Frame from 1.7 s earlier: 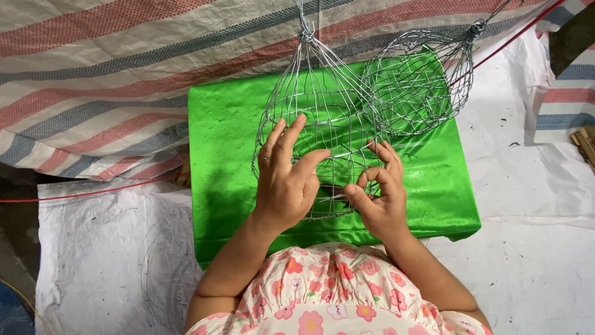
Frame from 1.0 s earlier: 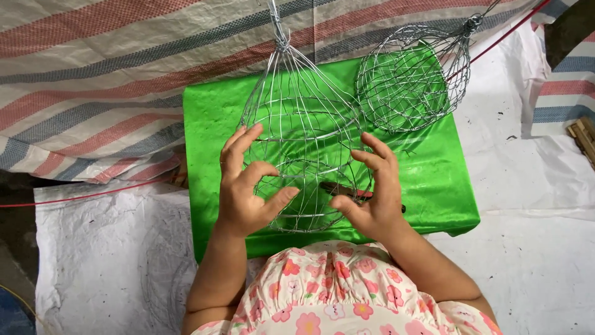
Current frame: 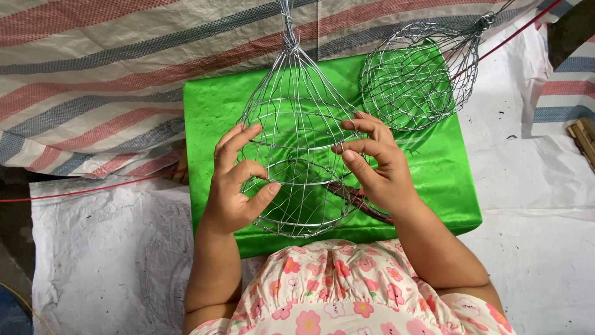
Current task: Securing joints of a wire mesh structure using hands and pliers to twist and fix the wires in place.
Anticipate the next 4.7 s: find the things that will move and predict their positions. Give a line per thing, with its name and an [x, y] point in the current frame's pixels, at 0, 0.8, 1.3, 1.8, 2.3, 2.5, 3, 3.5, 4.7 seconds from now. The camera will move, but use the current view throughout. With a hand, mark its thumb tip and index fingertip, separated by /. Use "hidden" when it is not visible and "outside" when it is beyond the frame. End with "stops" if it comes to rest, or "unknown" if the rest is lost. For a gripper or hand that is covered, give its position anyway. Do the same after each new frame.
teardrop wire mesh basket with hook: [301, 149] [322, 146] [321, 151] [323, 148] [311, 146] [301, 144] [278, 154] [279, 156] [298, 120]
left hand: [281, 183]/[267, 179] [316, 185]/[298, 184] [320, 192]/[303, 190] [309, 188]/[293, 187] [289, 184]/[276, 183] [279, 181]/[270, 168] [308, 168]/[296, 151] [295, 172]/[289, 156] [298, 152]/[290, 143]
right hand: [342, 151]/[332, 149] [379, 159]/[361, 155] [374, 160]/[366, 163] [388, 150]/[380, 150] [366, 137]/[362, 123] [353, 160]/[353, 142] [326, 176]/[327, 169] [327, 181]/[329, 177] [324, 114]/[333, 107]

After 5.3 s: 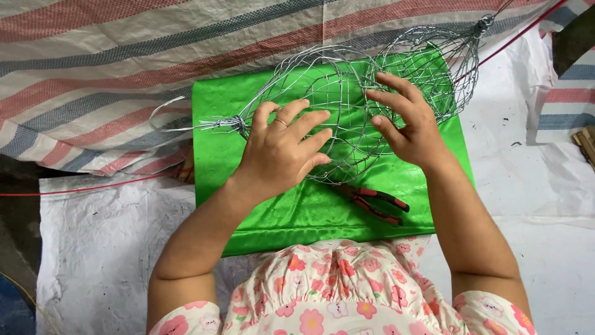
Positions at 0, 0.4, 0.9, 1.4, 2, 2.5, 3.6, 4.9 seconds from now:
teardrop wire mesh basket with hook: [321, 114] [322, 116] [321, 114] [326, 112] [338, 118] [339, 121] [349, 129] [332, 111]
red and black pliers: [366, 198] [361, 200] [384, 219] [394, 183] [410, 175] [405, 165] [400, 185] [386, 200]
left hand: [330, 157]/[328, 130] [336, 154]/[326, 135] [341, 153]/[328, 133] [354, 153]/[339, 131] [359, 168]/[346, 149] [354, 177]/[342, 159] [361, 180]/[359, 175] [336, 163]/[340, 130]
right hand: [370, 116]/[366, 93] [374, 196]/[379, 185] [375, 237]/[378, 228] [390, 198]/[376, 169] [414, 194]/[410, 169] [425, 174]/[414, 149] [395, 199]/[404, 182] [385, 219]/[372, 211]

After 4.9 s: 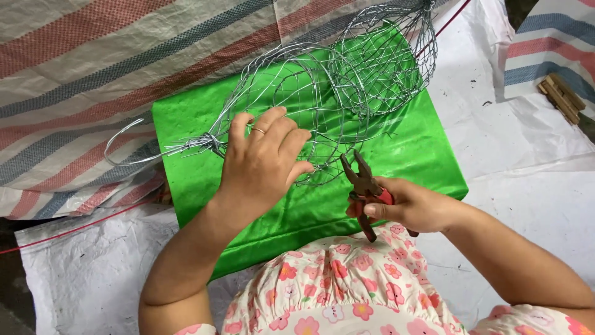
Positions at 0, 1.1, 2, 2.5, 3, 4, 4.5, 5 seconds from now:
teardrop wire mesh basket with hook: [296, 114] [283, 116] [282, 111] [282, 113] [268, 115] [288, 138] [292, 142] [292, 137]
red and black pliers: [368, 192] [370, 192] [371, 189] [371, 191] [369, 190] [382, 189] [378, 193] [368, 194]
left hand: [310, 164]/[306, 132] [300, 157]/[283, 142] [294, 149]/[281, 127] [291, 151]/[283, 132] [273, 150]/[260, 144] [280, 178]/[268, 168] [286, 178]/[274, 174] [275, 170]/[265, 163]
right hand: [369, 212]/[356, 205] [360, 200]/[354, 194] [360, 196]/[358, 193] [358, 195]/[356, 194] [358, 193]/[356, 194] [373, 200]/[363, 191] [364, 202]/[352, 183] [356, 204]/[345, 190]

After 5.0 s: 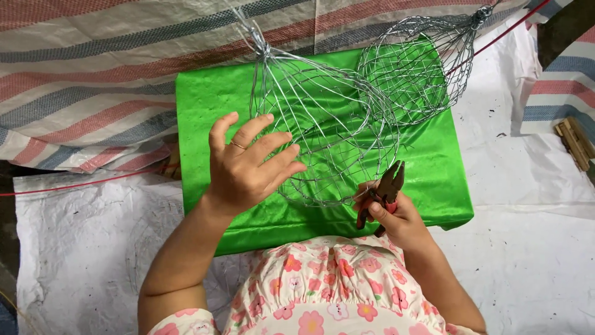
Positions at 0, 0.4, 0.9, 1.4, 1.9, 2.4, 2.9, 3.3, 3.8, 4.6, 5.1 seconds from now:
teardrop wire mesh basket with hook: [321, 128] [321, 128] [323, 130] [320, 136] [319, 137] [320, 135] [317, 130] [309, 134] [293, 137] [294, 137] [284, 119]
red and black pliers: [384, 196] [370, 205] [364, 207] [359, 214] [354, 219] [355, 216] [351, 210] [412, 207] [398, 195] [384, 191] [372, 186]
left hand: [303, 158]/[295, 150] [330, 157]/[324, 134] [333, 164]/[326, 141] [345, 164]/[331, 152] [340, 154]/[332, 156] [336, 150]/[324, 159] [329, 157]/[322, 144] [309, 161]/[290, 150] [279, 156]/[272, 151] [268, 147]/[269, 154] [236, 105]/[241, 126]
right hand: [371, 205]/[361, 190] [357, 212]/[348, 196] [352, 220]/[345, 200] [347, 227]/[339, 208] [343, 232]/[334, 216] [343, 230]/[334, 210] [343, 224]/[332, 205] [399, 213]/[393, 189] [388, 199]/[386, 180] [373, 203]/[381, 190] [372, 196]/[376, 182]

